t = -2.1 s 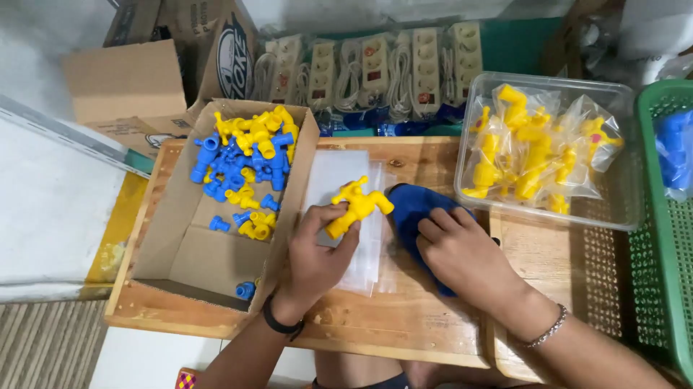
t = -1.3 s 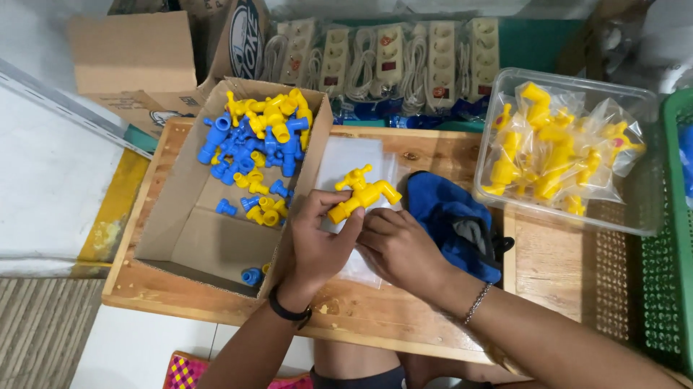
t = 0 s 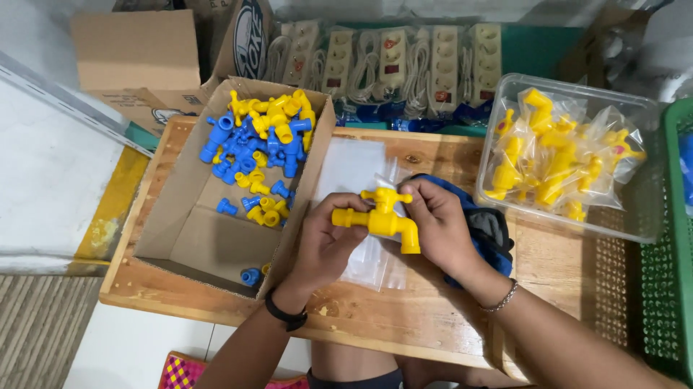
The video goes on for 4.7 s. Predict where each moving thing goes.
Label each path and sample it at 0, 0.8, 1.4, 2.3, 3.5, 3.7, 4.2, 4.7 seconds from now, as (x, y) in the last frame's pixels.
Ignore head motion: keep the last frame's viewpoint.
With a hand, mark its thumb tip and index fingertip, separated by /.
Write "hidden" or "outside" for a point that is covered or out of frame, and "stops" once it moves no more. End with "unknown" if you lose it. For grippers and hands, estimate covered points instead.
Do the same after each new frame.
yellow plastic faucet: (382, 220) (388, 208) (407, 207) (443, 191) (436, 215) (433, 212) (444, 202) (441, 211)
small clear plastic bag: (390, 200) (395, 227) (392, 226) (395, 231) (381, 242) (385, 248) stops
left hand: (365, 222)/(360, 208) (375, 221)/(364, 201) (372, 212)/(379, 214) (387, 205)/(384, 212) (382, 209)/(400, 197) (390, 215)/(409, 203) (382, 219)/(397, 193) (378, 212)/(393, 192)
right hand: (410, 185)/(396, 201) (399, 214)/(392, 199) (427, 218)/(425, 193) (457, 208)/(470, 180) (468, 216)/(451, 201) (462, 214)/(447, 195) (473, 205)/(464, 182) (470, 210)/(458, 193)

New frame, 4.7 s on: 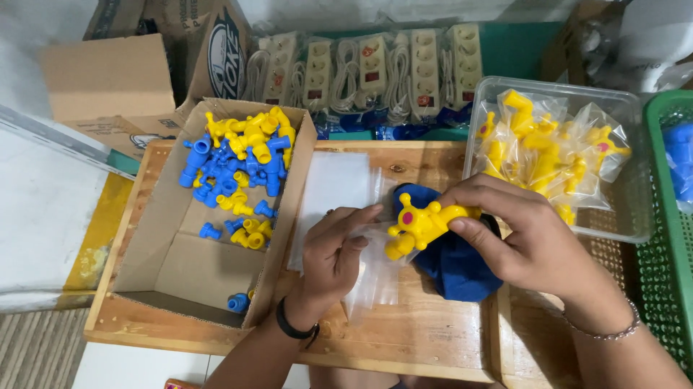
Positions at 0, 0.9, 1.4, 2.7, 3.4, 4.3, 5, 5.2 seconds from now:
yellow plastic faucet: (423, 226) (407, 246) (407, 237) (396, 263) (387, 254) (399, 250) (395, 243) (389, 251)
small clear plastic bag: (374, 265) (375, 272) (376, 273) (371, 298) (367, 301) (380, 265) (365, 193) (382, 208)
left hand: (362, 230)/(375, 208) (365, 229)/(385, 209) (374, 235)/(387, 207) (359, 210)/(399, 203) (377, 226)/(388, 210) (384, 222)/(378, 216) (373, 215)/(378, 215) (366, 212)/(372, 215)
right hand: (453, 224)/(440, 206) (441, 250)/(426, 240) (430, 240)/(424, 217) (395, 232)/(381, 229) (411, 220)/(398, 238) (426, 212)/(415, 224) (415, 210)/(404, 228) (396, 229)/(401, 228)

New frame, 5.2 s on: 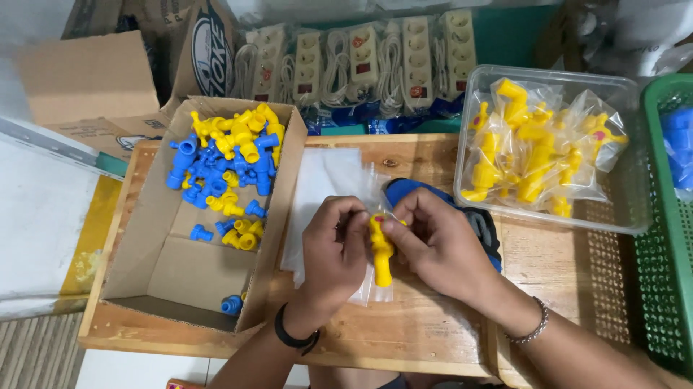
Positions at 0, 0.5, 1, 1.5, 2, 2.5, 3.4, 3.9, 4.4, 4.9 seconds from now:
yellow plastic faucet: (381, 247) (389, 248) (388, 255) (399, 250) (393, 252) (396, 253) (388, 243) (380, 242) (379, 240) (402, 252)
small clear plastic bag: (374, 203) (382, 200) (375, 221) (384, 202) (389, 210) (389, 220) (391, 238) (379, 236) (380, 238) (408, 232)
left hand: (357, 209)/(363, 211) (369, 229)/(374, 230) (362, 233)/(360, 232) (370, 232)/(369, 229) (379, 233)/(377, 221) (396, 244)/(372, 210) (376, 236)/(363, 187) (364, 208)/(351, 185) (355, 213)/(348, 203) (402, 276)/(384, 167)
right hand: (388, 224)/(393, 224) (396, 221)/(402, 207) (391, 226)/(398, 232) (424, 217)/(423, 224) (408, 212)/(421, 226) (405, 211)/(415, 225) (412, 211)/(416, 204) (390, 276)/(393, 268) (398, 263)/(403, 244) (434, 239)/(469, 245)

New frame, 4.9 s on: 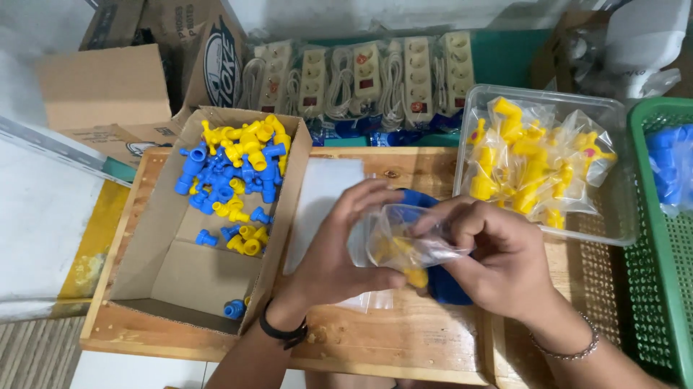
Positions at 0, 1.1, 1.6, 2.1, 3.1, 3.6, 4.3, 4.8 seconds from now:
yellow plastic faucet: (403, 259) (382, 263) (380, 247) (394, 249) (396, 258) (391, 239) (396, 210) (395, 212)
small clear plastic bag: (409, 240) (400, 240) (397, 220) (404, 218) (405, 221) (384, 241) (396, 213) (396, 216)
left hand: (403, 282)/(387, 179) (393, 285)/(398, 203) (412, 264)/(373, 195) (383, 242)/(368, 198) (402, 259)/(369, 193) (381, 246)/(375, 214) (405, 239)/(371, 179) (393, 242)/(359, 193)
right hand: (434, 247)/(466, 253) (443, 257)/(455, 247) (399, 236)/(400, 227) (430, 227)/(448, 155) (400, 266)/(390, 201) (394, 278)/(377, 213) (398, 235)/(410, 200) (396, 234)/(407, 213)

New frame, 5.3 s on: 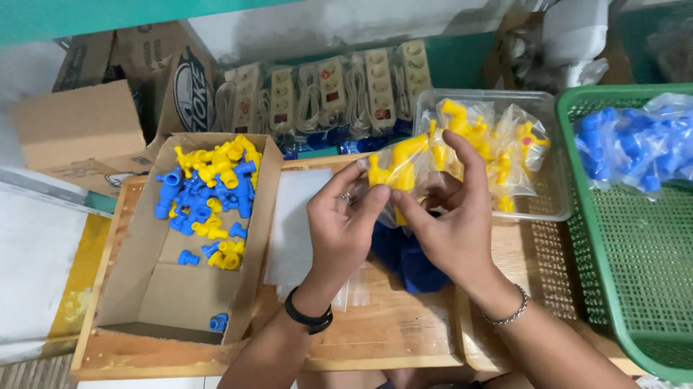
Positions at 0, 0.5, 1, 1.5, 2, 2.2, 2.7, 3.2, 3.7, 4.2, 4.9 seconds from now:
yellow plastic faucet: (401, 173) (453, 147) (445, 156) (445, 158) (438, 156) (436, 160) (444, 178) stops
blue and grey cloth: (409, 257) (409, 257) (409, 257) (409, 257) (409, 257) (409, 257) (407, 246) (392, 239) (324, 230) (269, 193) (278, 197)
small clear plastic bag: (398, 175) (453, 147) (445, 156) (445, 158) (438, 156) (436, 160) (444, 178) stops
blue plastic faucet: (243, 190) (243, 190) (243, 190) (243, 190) (243, 190) (243, 190) (243, 190) (243, 190) (243, 190) (219, 182) (225, 204)
left hand: (384, 188)/(368, 158) (456, 150)/(437, 143) (439, 162)/(421, 157) (447, 170)/(421, 153) (438, 167)/(429, 161) (438, 169)/(428, 161) (409, 226)/(411, 223) (385, 236)/(395, 226) (261, 230)/(268, 218) (215, 191)/(208, 165) (214, 194)/(199, 193)
right hand: (394, 195)/(445, 134) (440, 176)/(470, 140) (442, 178)/(455, 165) (446, 177)/(459, 172) (435, 182)/(440, 164) (435, 182)/(441, 166) (429, 217)/(449, 219) (399, 256)/(403, 225) (302, 204)/(306, 192) (229, 153)/(238, 153) (231, 183)/(243, 181)

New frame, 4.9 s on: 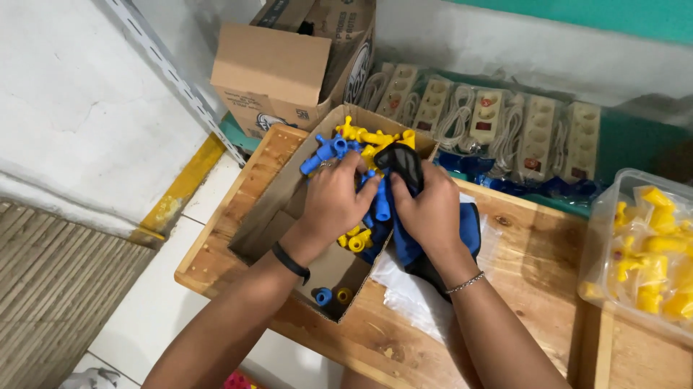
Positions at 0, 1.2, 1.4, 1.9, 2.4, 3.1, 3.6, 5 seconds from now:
blue and grey cloth: (417, 205) (509, 270) (559, 299) (560, 319) (554, 332) (564, 335) (572, 327) (568, 351)
blue plastic faucet: (378, 192) (468, 265) (524, 290) (533, 293) (536, 296) (541, 301) (540, 307) (540, 282)
left hand: (379, 180)/(363, 173) (477, 259)/(469, 232) (541, 301)/(531, 250) (523, 296)/(521, 260) (535, 302)/(533, 278) (543, 319)/(540, 281) (544, 323)/(535, 281) (529, 306)/(529, 263)
right hand: (396, 177)/(406, 179) (498, 270)/(514, 235) (573, 314)/(574, 281) (563, 328)/(574, 298) (557, 334)/(564, 304) (568, 349)/(565, 311) (582, 325)/(589, 292) (631, 382)/(566, 323)

